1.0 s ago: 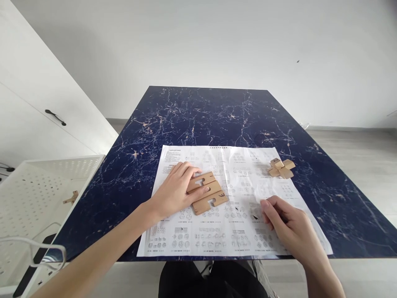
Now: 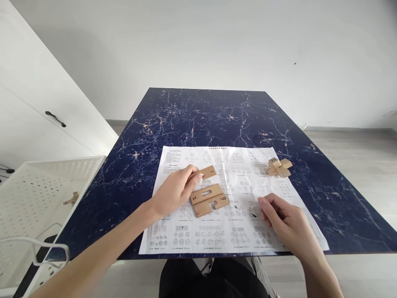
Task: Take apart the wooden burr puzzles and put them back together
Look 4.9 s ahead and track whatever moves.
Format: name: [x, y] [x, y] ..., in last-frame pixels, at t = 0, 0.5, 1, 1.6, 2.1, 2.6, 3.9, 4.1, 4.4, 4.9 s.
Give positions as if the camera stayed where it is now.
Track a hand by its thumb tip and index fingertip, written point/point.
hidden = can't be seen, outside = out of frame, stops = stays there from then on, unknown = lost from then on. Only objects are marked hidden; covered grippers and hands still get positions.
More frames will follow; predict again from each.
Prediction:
flat slotted wooden slat marked 2: [207, 194] [207, 194] [207, 194] [207, 190] [207, 191] [207, 177] [215, 179] stops
flat slotted wooden slat marked 3: [212, 204] [210, 205] [211, 205] [212, 207] [211, 212] [221, 197] [233, 191] stops
left hand: [202, 176]/[195, 185] [195, 169]/[192, 182] [196, 175]/[195, 183] [199, 179]/[196, 181] [210, 194]/[195, 190] [204, 181]/[196, 184] [212, 196]/[211, 190] [211, 196]/[209, 193] [210, 196]/[207, 193] [210, 195]/[204, 194]
right hand: [259, 199]/[267, 220] [229, 205]/[229, 209] [218, 209]/[217, 201] [216, 211]/[222, 206] [216, 216]/[221, 213] [226, 201]/[230, 210] [237, 195]/[230, 200] [237, 193]/[230, 200] [237, 192]/[230, 198] [233, 193]/[227, 199]

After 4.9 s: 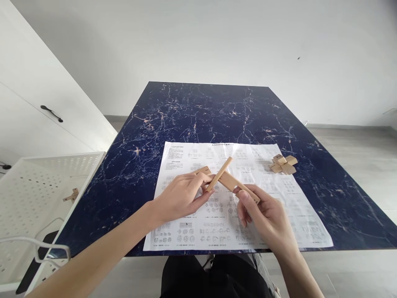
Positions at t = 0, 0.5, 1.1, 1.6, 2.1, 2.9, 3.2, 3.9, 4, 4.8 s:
flat slotted wooden slat marked 2: [219, 175] [221, 176] [220, 176] [230, 188] [227, 184] [225, 183] [223, 185] [221, 185] stops
flat slotted wooden slat marked 3: [238, 187] [236, 190] [233, 189] [230, 190] [229, 189] [227, 188] stops
left hand: [215, 191]/[208, 191] [212, 191]/[206, 194] [213, 190]/[205, 194] [215, 196]/[212, 199] [218, 194]/[213, 195] [218, 191]/[207, 197] [220, 192]/[207, 196] [220, 191]/[206, 194] stops
right hand: [239, 189]/[232, 196] [235, 193]/[233, 208] [231, 195]/[230, 206] [228, 196]/[233, 209] [224, 198]/[224, 204] [221, 201]/[221, 205] [218, 204]/[221, 209] stops

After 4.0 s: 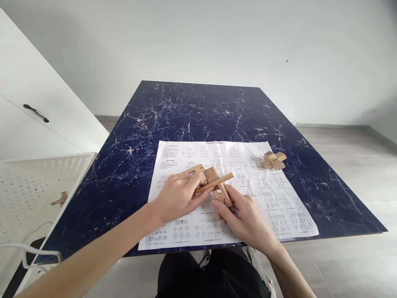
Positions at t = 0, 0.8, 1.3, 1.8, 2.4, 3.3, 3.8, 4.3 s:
flat slotted wooden slat marked 2: [215, 183] [214, 181] [212, 180] [212, 180] [219, 181] [185, 198] [178, 176] [167, 167]
flat slotted wooden slat marked 3: [218, 187] [218, 186] [216, 185] [216, 185] [221, 182] [196, 199] [189, 188] [180, 176]
left hand: [214, 188]/[200, 191] [214, 189]/[200, 189] [212, 187]/[199, 189] [212, 187]/[200, 188] [201, 174]/[201, 172] [200, 171]/[206, 189] [188, 161]/[193, 176] [176, 149]/[181, 166]
right hand: [213, 201]/[217, 206] [213, 199]/[216, 206] [211, 198]/[213, 203] [211, 199]/[213, 202] [225, 193]/[215, 196] [199, 203]/[200, 216] [197, 207]/[185, 218] [199, 176]/[195, 170]

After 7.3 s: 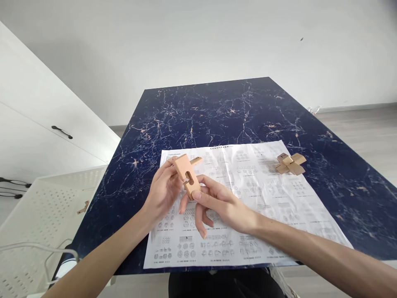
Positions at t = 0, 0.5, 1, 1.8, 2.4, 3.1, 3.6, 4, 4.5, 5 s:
flat wooden slat with side notch: [188, 175] [189, 174] [186, 177] [187, 182] [190, 176] [192, 176] [193, 174] [211, 152] [256, 138] [267, 141]
flat slotted wooden slat marked 2: hidden [180, 170] [181, 171] [189, 179] [194, 180] [194, 175] [196, 173] [213, 150] [259, 139] [268, 141]
flat slotted wooden slat marked 3: hidden [190, 165] [192, 169] [198, 178] [201, 173] [196, 175] [195, 177] [213, 153] [256, 140] [264, 141]
right hand: [192, 190]/[186, 193] [194, 188]/[189, 192] [192, 191]/[188, 194] [188, 194]/[193, 210] [195, 188]/[191, 202] [200, 186]/[196, 200] [204, 180]/[198, 195] [222, 150]/[216, 161] [246, 134]/[250, 142] [248, 168]/[247, 182]

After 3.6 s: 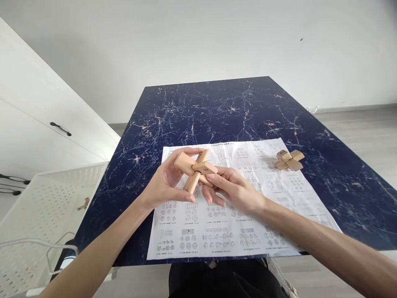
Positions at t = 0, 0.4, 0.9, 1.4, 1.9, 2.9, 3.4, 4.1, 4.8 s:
flat wooden slat with side notch: [195, 169] [212, 148] [256, 136] [266, 139] stops
flat slotted wooden slat marked 2: [198, 168] [214, 146] [259, 137] [267, 139] stops
flat slotted wooden slat marked 3: [197, 171] [214, 149] [255, 138] [263, 139] stops
chunky wooden burr puzzle: [289, 161] [289, 161] [289, 161] [289, 161] [291, 162] [216, 171] [201, 165] [205, 169] [205, 170]
left hand: [197, 203]/[200, 153] [198, 177]/[195, 148] [185, 159]/[187, 153] [188, 163]/[187, 160] [177, 156]/[176, 154] [223, 200]/[219, 149] [208, 176]/[206, 148] [213, 181]/[212, 155] [214, 185]/[211, 157]
right hand: [206, 173]/[200, 188] [224, 145]/[217, 156] [247, 131]/[250, 138] [248, 162]/[248, 176] [292, 171]/[295, 163] [229, 178]/[222, 173] [210, 166]/[209, 159] [212, 168]/[209, 165] [214, 167]/[210, 167]

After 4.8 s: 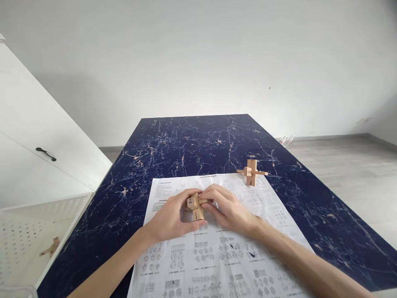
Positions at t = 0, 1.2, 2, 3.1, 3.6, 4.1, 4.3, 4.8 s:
chunky wooden burr puzzle: [196, 207] [198, 197] [195, 199] [195, 201] [191, 202] [196, 195] [195, 198] [196, 201]
short notched wooden block: hidden hidden hidden [187, 188] [168, 186] [161, 184] stops
left hand: [205, 223]/[202, 192] [207, 219]/[199, 184] [204, 214]/[199, 189] [197, 195]/[193, 179] [176, 190]/[165, 182] [190, 196]/[191, 187] [193, 195]/[191, 196] [198, 205]/[194, 203]
right hand: [205, 204]/[200, 204] [207, 194]/[206, 196] [205, 197]/[203, 197] [198, 206]/[198, 205] [200, 205]/[201, 203] [202, 199]/[204, 200] [201, 202]/[203, 204] [201, 199]/[209, 205]

